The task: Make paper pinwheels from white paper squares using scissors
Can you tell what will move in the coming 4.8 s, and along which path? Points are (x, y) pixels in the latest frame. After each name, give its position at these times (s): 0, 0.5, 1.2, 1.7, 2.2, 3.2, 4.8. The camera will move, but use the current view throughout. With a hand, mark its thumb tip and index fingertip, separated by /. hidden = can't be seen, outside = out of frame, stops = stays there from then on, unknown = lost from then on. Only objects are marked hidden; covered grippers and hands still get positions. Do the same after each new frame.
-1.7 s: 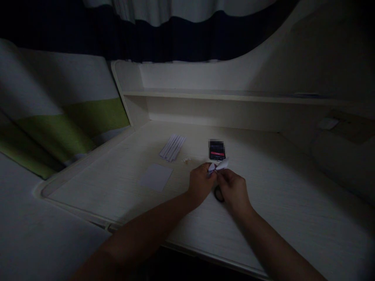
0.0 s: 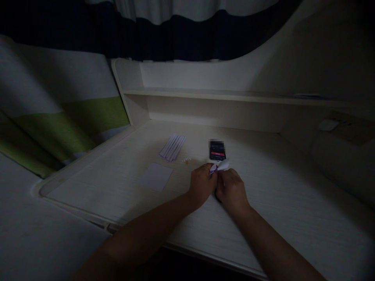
white paper pinwheel: (218, 167) (216, 168) (219, 169) (215, 168) (217, 169) (215, 168) (209, 161)
left hand: (214, 172)/(218, 171) (212, 172)/(217, 171) (216, 174)/(219, 171) (212, 173)/(216, 172) (215, 173)/(218, 172) (217, 171)/(217, 167) (206, 160)/(205, 159)
right hand: (219, 177)/(214, 178) (218, 178)/(212, 177) (219, 175)/(220, 178) (218, 178)/(212, 177) (218, 176)/(218, 175) (223, 174)/(218, 174) (209, 181)/(210, 185)

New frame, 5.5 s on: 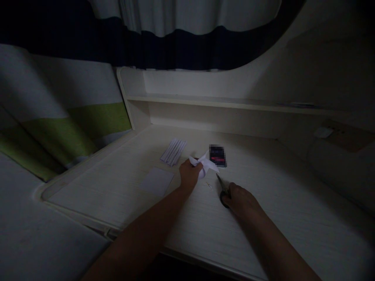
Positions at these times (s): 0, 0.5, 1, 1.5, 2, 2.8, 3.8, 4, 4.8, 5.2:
white paper pinwheel: (204, 164) (203, 163) (204, 163) (205, 163) (207, 163) (207, 164) (210, 167) stops
black-handled scissors: (224, 190) (231, 189) (239, 172) (224, 178) (225, 178) (225, 178) (226, 178) (226, 178) (228, 183) (226, 180)
right hand: (225, 195)/(228, 193) (231, 192)/(233, 189) (237, 180)/(236, 170) (225, 185)/(225, 173) (225, 186)/(225, 174) (225, 186)/(226, 175) (225, 187)/(228, 175) (225, 187)/(228, 174) (226, 188)/(228, 183) (225, 188)/(229, 176)

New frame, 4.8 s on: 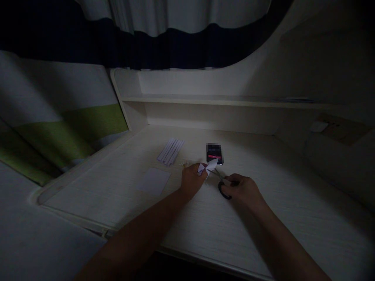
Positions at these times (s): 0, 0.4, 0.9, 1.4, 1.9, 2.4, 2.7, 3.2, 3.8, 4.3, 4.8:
white paper pinwheel: (208, 167) (207, 167) (208, 168) (206, 168) (209, 168) (208, 168) (208, 168) (208, 167) (207, 167) (201, 164) (200, 162)
left hand: (205, 171)/(207, 168) (204, 171)/(207, 169) (204, 171)/(207, 169) (204, 171)/(207, 169) (205, 171)/(207, 169) (205, 172)/(208, 170) (205, 172)/(207, 170) (205, 171)/(207, 169) (204, 170)/(206, 168) (198, 164)/(197, 161) (198, 162)/(197, 159)
right hand: (222, 185)/(224, 181) (220, 185)/(224, 173) (221, 185)/(223, 182) (219, 185)/(225, 173) (220, 184)/(223, 182) (219, 184)/(225, 174) (218, 185)/(225, 177) (218, 185)/(225, 175) (216, 184)/(224, 178) (229, 184)/(236, 177) (228, 194)/(231, 192)

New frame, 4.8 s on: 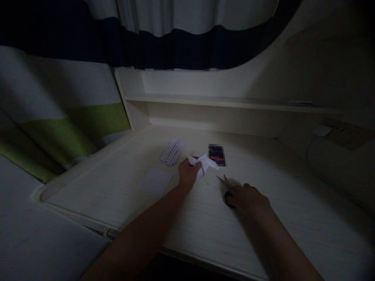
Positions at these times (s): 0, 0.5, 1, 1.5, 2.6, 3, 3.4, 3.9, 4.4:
white paper pinwheel: (203, 163) (201, 162) (203, 163) (212, 170) (213, 173) (213, 173) (215, 172) stops
black-handled scissors: (229, 189) (227, 200) stops
thin wooden toothpick: (207, 183) (207, 185) (214, 175) (220, 175) (225, 181) (225, 182) hidden hidden hidden
left hand: (201, 164)/(200, 160) (199, 163)/(198, 159) (201, 163)/(199, 160) (212, 173)/(212, 169) (215, 175)/(215, 170) (215, 175)/(215, 170) (215, 177)/(217, 173) stops
right hand: (231, 196)/(233, 194) (209, 185)/(211, 187) (216, 180)/(217, 182) (222, 179)/(220, 177) (221, 179)/(219, 182) (221, 180)/(220, 182) (220, 179)/(219, 181) (221, 178)/(217, 176) (221, 178)/(216, 176)

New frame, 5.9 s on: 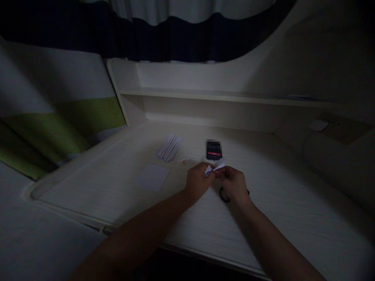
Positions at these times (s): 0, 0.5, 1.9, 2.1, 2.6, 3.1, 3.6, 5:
left hand: (212, 173)/(214, 169) (212, 173)/(214, 168) (213, 174)/(215, 164) (213, 175)/(216, 165) (213, 174)/(215, 165) (213, 174)/(217, 166) (215, 174)/(218, 166) (210, 169)/(211, 161)

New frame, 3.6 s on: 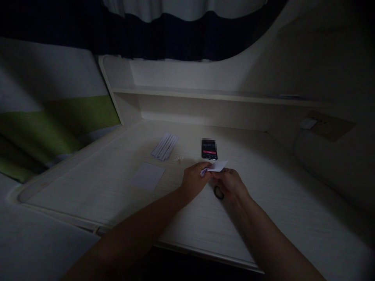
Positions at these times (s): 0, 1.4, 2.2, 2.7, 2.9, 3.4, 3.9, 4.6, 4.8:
white paper pinwheel: (213, 168) (206, 164) (207, 165) (208, 164) (207, 164) (205, 164) (213, 173) (215, 171) (216, 171)
left hand: (209, 172)/(212, 165) (204, 167)/(205, 160) (206, 169)/(207, 160) (206, 170)/(207, 161) (207, 169)/(207, 160) (206, 166)/(201, 156) (213, 171)/(206, 154) (216, 174)/(206, 153) (217, 175)/(210, 156)
right hand: (210, 172)/(211, 172) (210, 171)/(211, 174) (211, 170)/(208, 172) (212, 171)/(207, 171) (212, 170)/(208, 171) (208, 172)/(209, 171) (217, 169)/(219, 173) (220, 166)/(219, 167) (220, 168)/(218, 166)

